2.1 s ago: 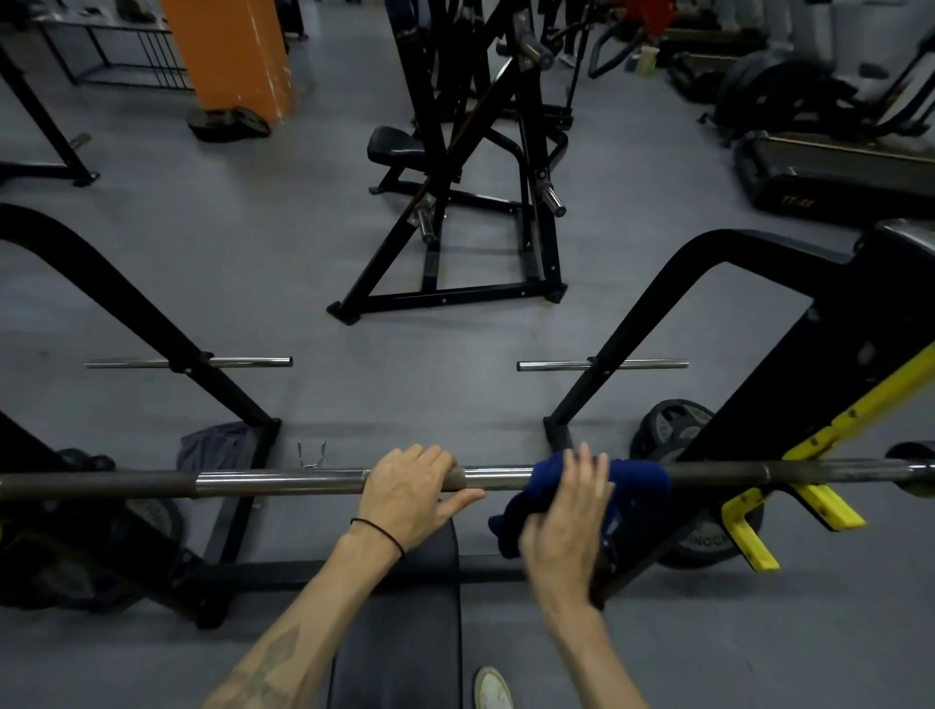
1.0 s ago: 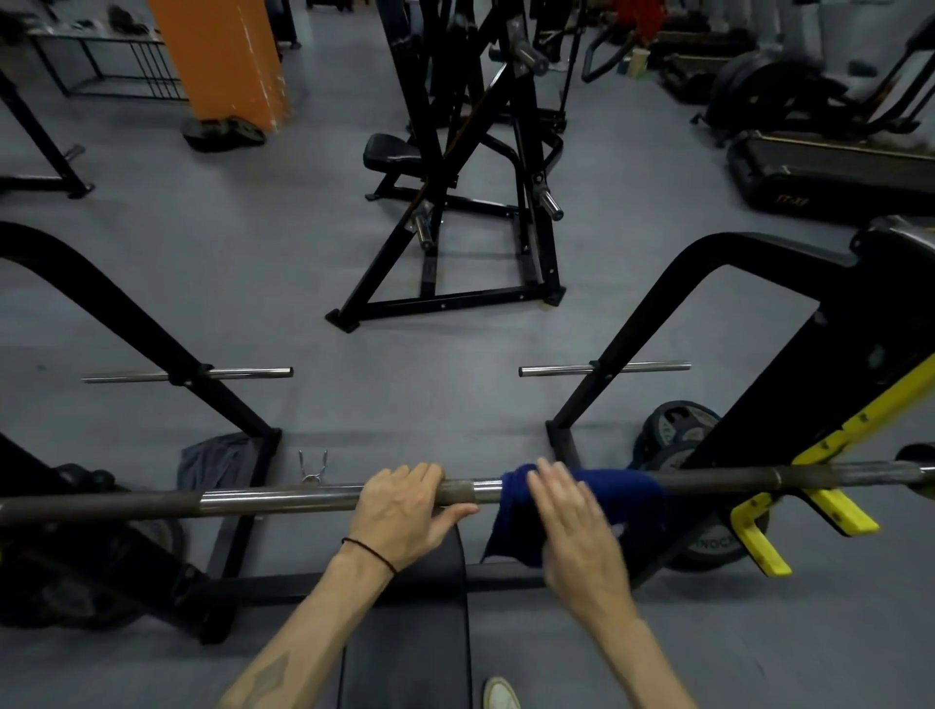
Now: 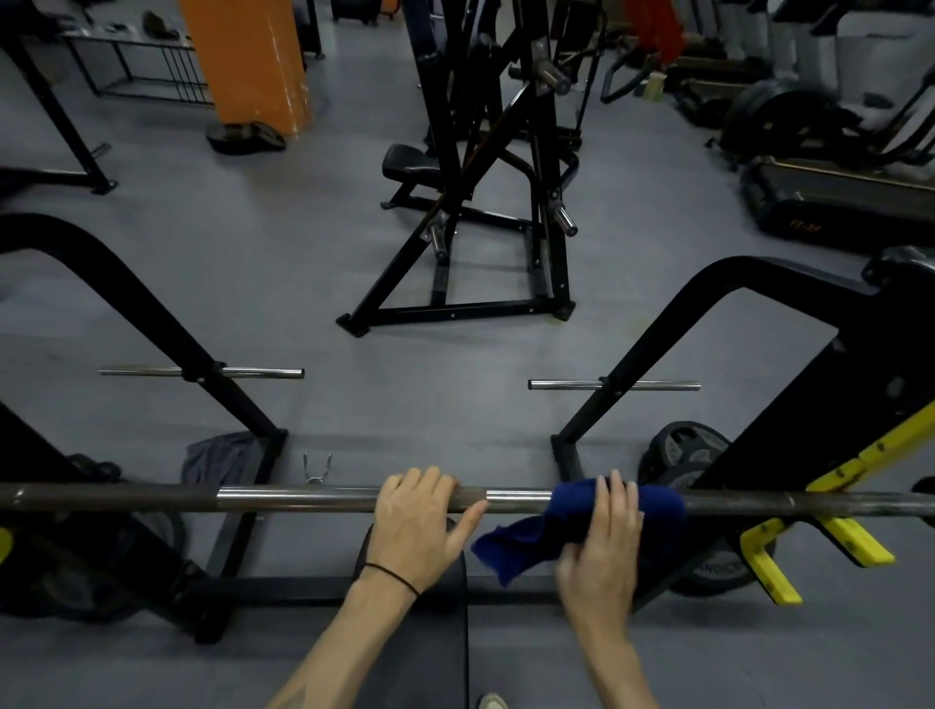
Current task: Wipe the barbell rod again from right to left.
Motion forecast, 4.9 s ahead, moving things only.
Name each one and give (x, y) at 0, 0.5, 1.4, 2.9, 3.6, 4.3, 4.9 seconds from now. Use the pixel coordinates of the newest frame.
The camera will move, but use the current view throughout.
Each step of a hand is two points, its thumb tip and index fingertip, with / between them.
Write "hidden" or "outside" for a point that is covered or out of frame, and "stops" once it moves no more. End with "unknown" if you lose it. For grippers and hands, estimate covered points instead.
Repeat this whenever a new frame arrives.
blue cleaning cloth: (574, 520) (629, 520) (590, 516) (567, 520) (515, 518) (506, 513) (523, 532)
steel barbell: (438, 500) (438, 500) (434, 501) (425, 499) (413, 500) stops
left hand: (480, 496)/(449, 496) (486, 512)/(454, 490) (442, 549)/(438, 513) (418, 508)/(394, 487) (427, 494)/(394, 492) (414, 515)/(400, 494) (415, 511)/(399, 488)
right hand: (579, 551)/(608, 477) (553, 550)/(582, 476) (514, 563)/(525, 480) (545, 550)/(581, 477) (555, 551)/(544, 475) (454, 577)/(444, 490) (553, 556)/(571, 480)

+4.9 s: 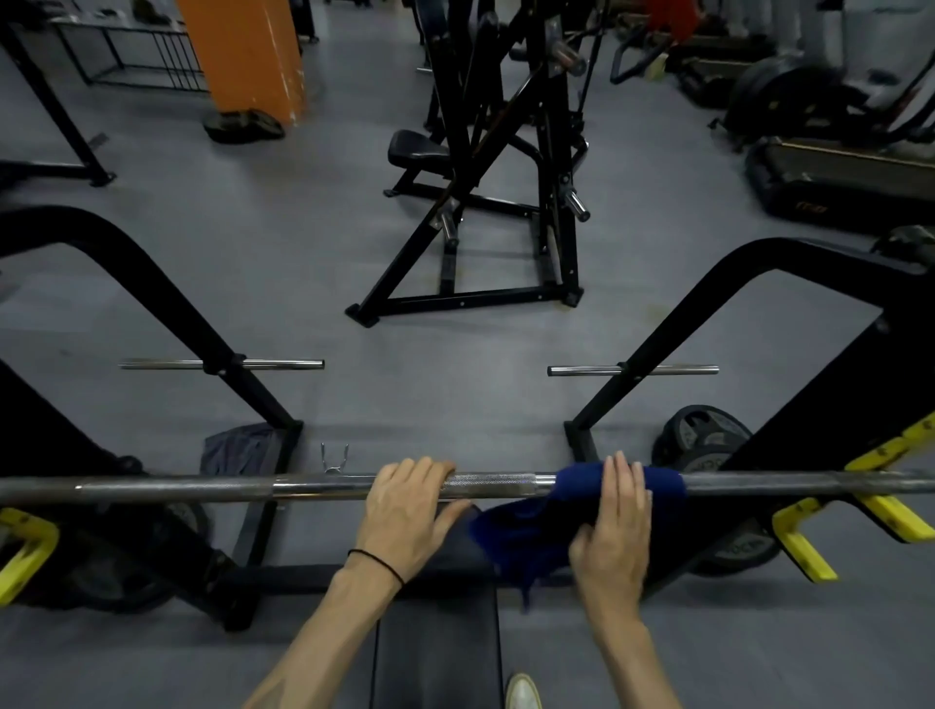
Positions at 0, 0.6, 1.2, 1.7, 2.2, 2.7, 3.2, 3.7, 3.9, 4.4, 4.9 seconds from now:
blue cleaning cloth: (570, 515) (602, 498) (562, 490) (540, 510) (537, 502) (593, 494) (571, 501) (546, 507) (529, 513) (580, 496) (541, 502)
steel barbell: (456, 485) (456, 484) (453, 485) (447, 485) (445, 484) (445, 484) stops
left hand: (467, 496)/(447, 475) (460, 495)/(414, 487) (460, 486)/(407, 485) (444, 495)/(420, 470) (452, 490)/(409, 479) (458, 498)/(400, 484) (423, 491)/(378, 485) (414, 494)/(390, 467) (411, 495)/(394, 458) stops
right hand: (600, 537)/(617, 463) (518, 540)/(548, 461) (545, 534)/(524, 463) (574, 534)/(574, 461) (538, 539)/(565, 463) (519, 533)/(549, 462) (478, 547)/(502, 467) (475, 556)/(474, 469) (550, 539)/(561, 463) (498, 541)/(537, 464) (448, 563)/(470, 470)

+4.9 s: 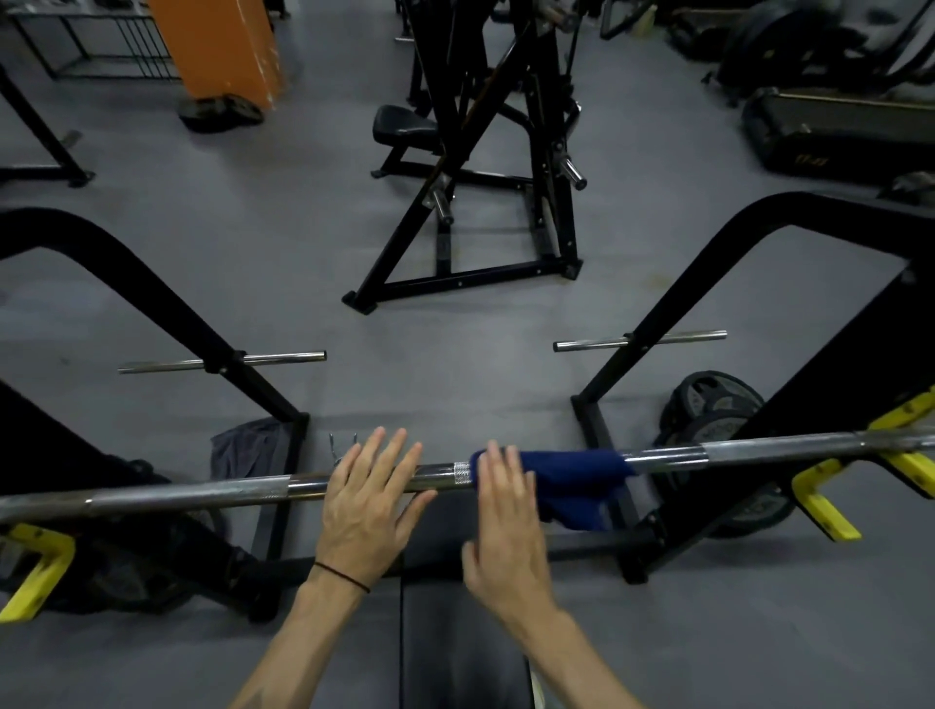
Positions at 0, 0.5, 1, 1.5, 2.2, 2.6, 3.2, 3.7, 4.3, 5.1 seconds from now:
blue cleaning cloth: (564, 481) (548, 471) (547, 482) (508, 492) (520, 478) (502, 481) (504, 489) (566, 484) (523, 490) (515, 486)
steel barbell: (459, 474) (462, 469) (457, 473) (432, 476) (428, 476) (418, 477) (419, 476) (420, 475) (419, 476) (412, 479)
left hand: (425, 487)/(411, 443) (419, 483)/(400, 442) (377, 490)/(359, 456) (370, 485)/(342, 480) (362, 496)/(353, 450) (357, 500)/(351, 452) (355, 505)/(356, 453) (350, 505)/(356, 454) (328, 507)/(338, 457) (367, 490)/(333, 475)
right hand: (473, 548)/(489, 454) (480, 534)/(491, 454) (518, 511)/(527, 452) (498, 494)/(532, 443) (441, 514)/(465, 452) (431, 502)/(454, 443) (494, 453)/(523, 426) (482, 446)/(508, 418) (414, 471)/(422, 430) (404, 460)/(427, 426)

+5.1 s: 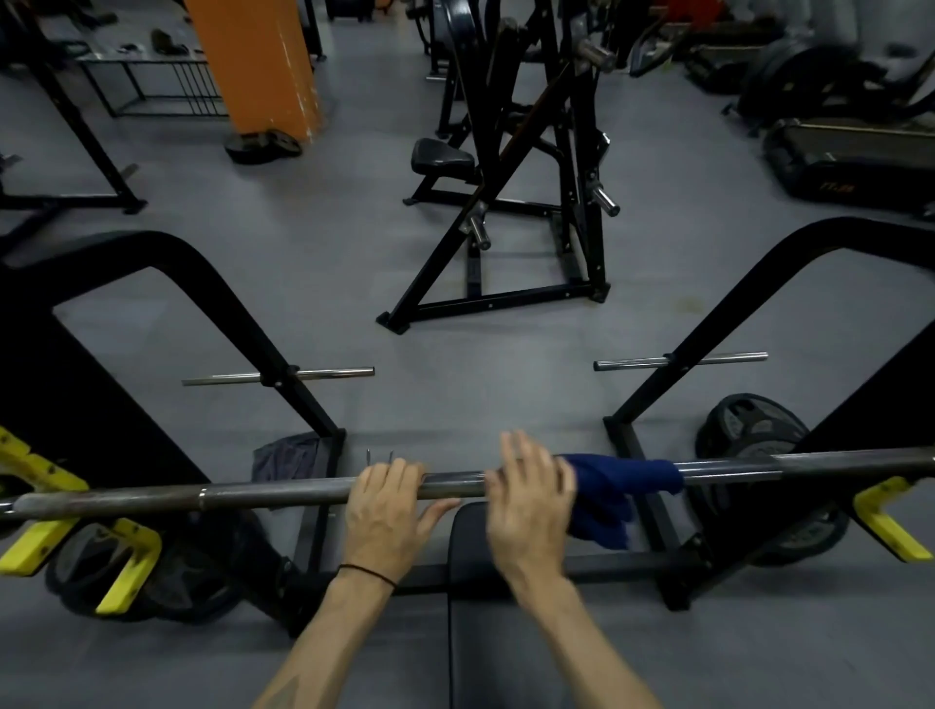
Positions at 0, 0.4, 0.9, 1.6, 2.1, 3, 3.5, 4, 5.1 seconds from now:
blue cleaning cloth: (599, 490) (637, 488) (621, 485) (544, 481) (546, 481) (540, 488) (554, 488) (549, 485) (514, 490)
steel barbell: (494, 482) (496, 481) (496, 482) (481, 481) (479, 482) (490, 480) (506, 480) (506, 480) (472, 480)
left hand: (454, 490)/(419, 476) (448, 451)/(411, 480) (417, 463)/(396, 485) (405, 456)/(391, 483) (401, 454)/(389, 485) (392, 442)/(386, 481) (392, 446)/(385, 488) (403, 448)/(392, 490) (396, 462)/(377, 481)
right hand: (493, 463)/(508, 432) (563, 458)/(582, 429) (524, 461)/(538, 430) (449, 480)/(455, 438) (462, 482)/(468, 441) (439, 501)/(432, 444) (441, 494)/(453, 446) (438, 489)/(446, 449) (476, 477)/(486, 442)

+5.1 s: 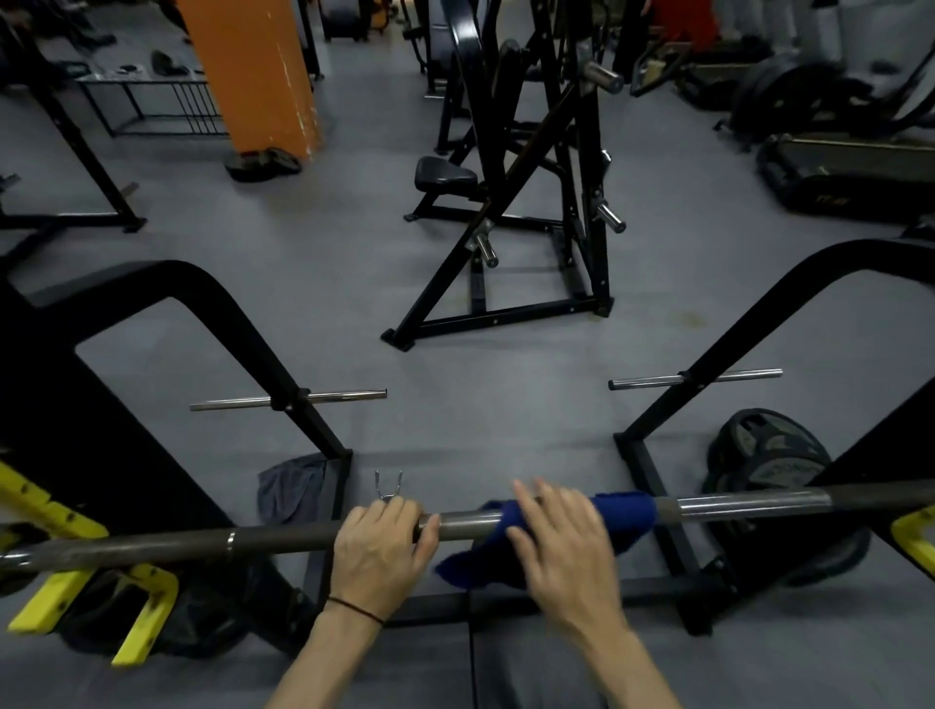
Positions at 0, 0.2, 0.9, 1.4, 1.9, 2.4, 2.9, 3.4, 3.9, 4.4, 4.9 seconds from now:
blue cleaning cloth: (555, 532) (633, 525) (612, 524) (570, 522) (558, 533) (561, 535) (535, 527) (529, 534) (518, 531) (507, 539) (547, 541)
steel barbell: (511, 522) (509, 522) (499, 523) (490, 522) (494, 525) (497, 524) (490, 522) (484, 525) (490, 520) (479, 522) (482, 525)
left hand: (431, 506)/(410, 524) (421, 493)/(408, 525) (423, 493)/(410, 528) (424, 497)/(410, 526) (421, 498)/(411, 527) (387, 501)/(379, 528) (390, 494)/(371, 535) (391, 494)/(385, 531) (397, 510)/(391, 528) (411, 516)/(401, 506) (393, 540)/(375, 513)
right hand: (515, 520)/(521, 479) (594, 493)/(598, 475) (487, 507)/(509, 480) (449, 513)/(463, 479) (431, 539)/(451, 487) (443, 533)/(457, 490) (438, 534)/(451, 489) (480, 522)/(485, 483) (473, 524)/(477, 483) (511, 511)/(522, 480) (529, 504)/(538, 484)

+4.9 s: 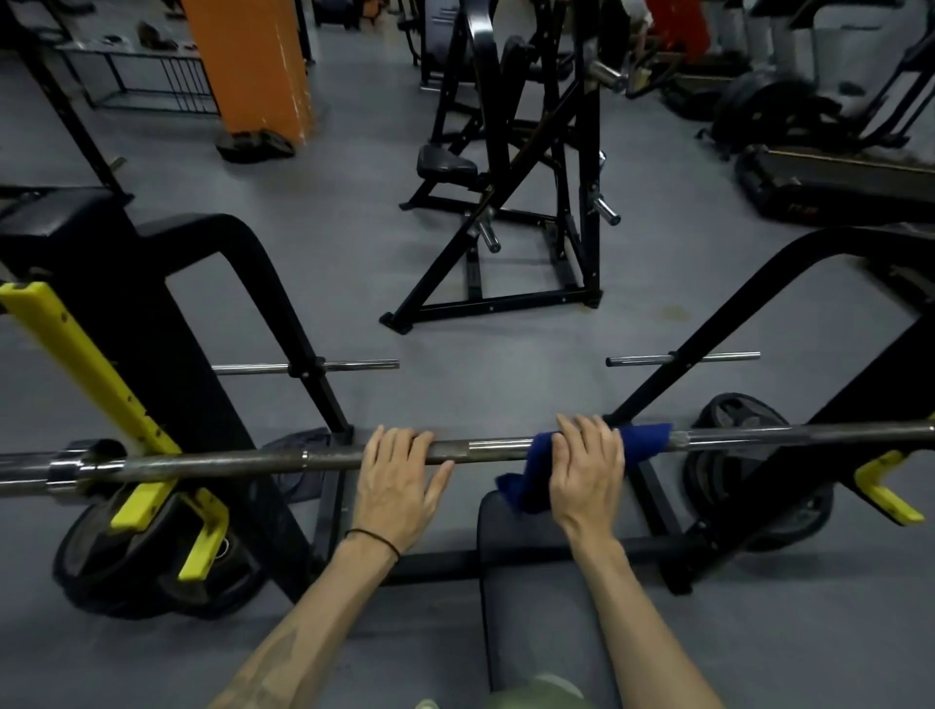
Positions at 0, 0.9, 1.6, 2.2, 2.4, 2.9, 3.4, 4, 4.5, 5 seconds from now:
blue cleaning cloth: (577, 462) (540, 466) (534, 465) (538, 460) (537, 458) (513, 469) (500, 475) (569, 454) (557, 451) (515, 453)
steel barbell: (523, 447) (512, 449) (515, 448) (507, 451) (506, 449) (505, 449) (506, 450) (509, 448) (513, 449) (502, 445)
left hand: (446, 458)/(427, 438) (445, 455)/(420, 449) (426, 461)/(417, 422) (402, 463)/(414, 423) (414, 457)/(417, 413) (430, 459)/(401, 447) (423, 467)/(404, 446) (416, 460)/(392, 424) stops
right hand: (564, 429)/(567, 419) (553, 439)/(557, 416) (490, 476)/(483, 426) (523, 445)/(545, 418) (473, 468)/(486, 424) (509, 454)/(526, 417) (507, 450)/(526, 419) (475, 442)/(511, 419) (449, 454)/(487, 420) (421, 460)/(447, 420)

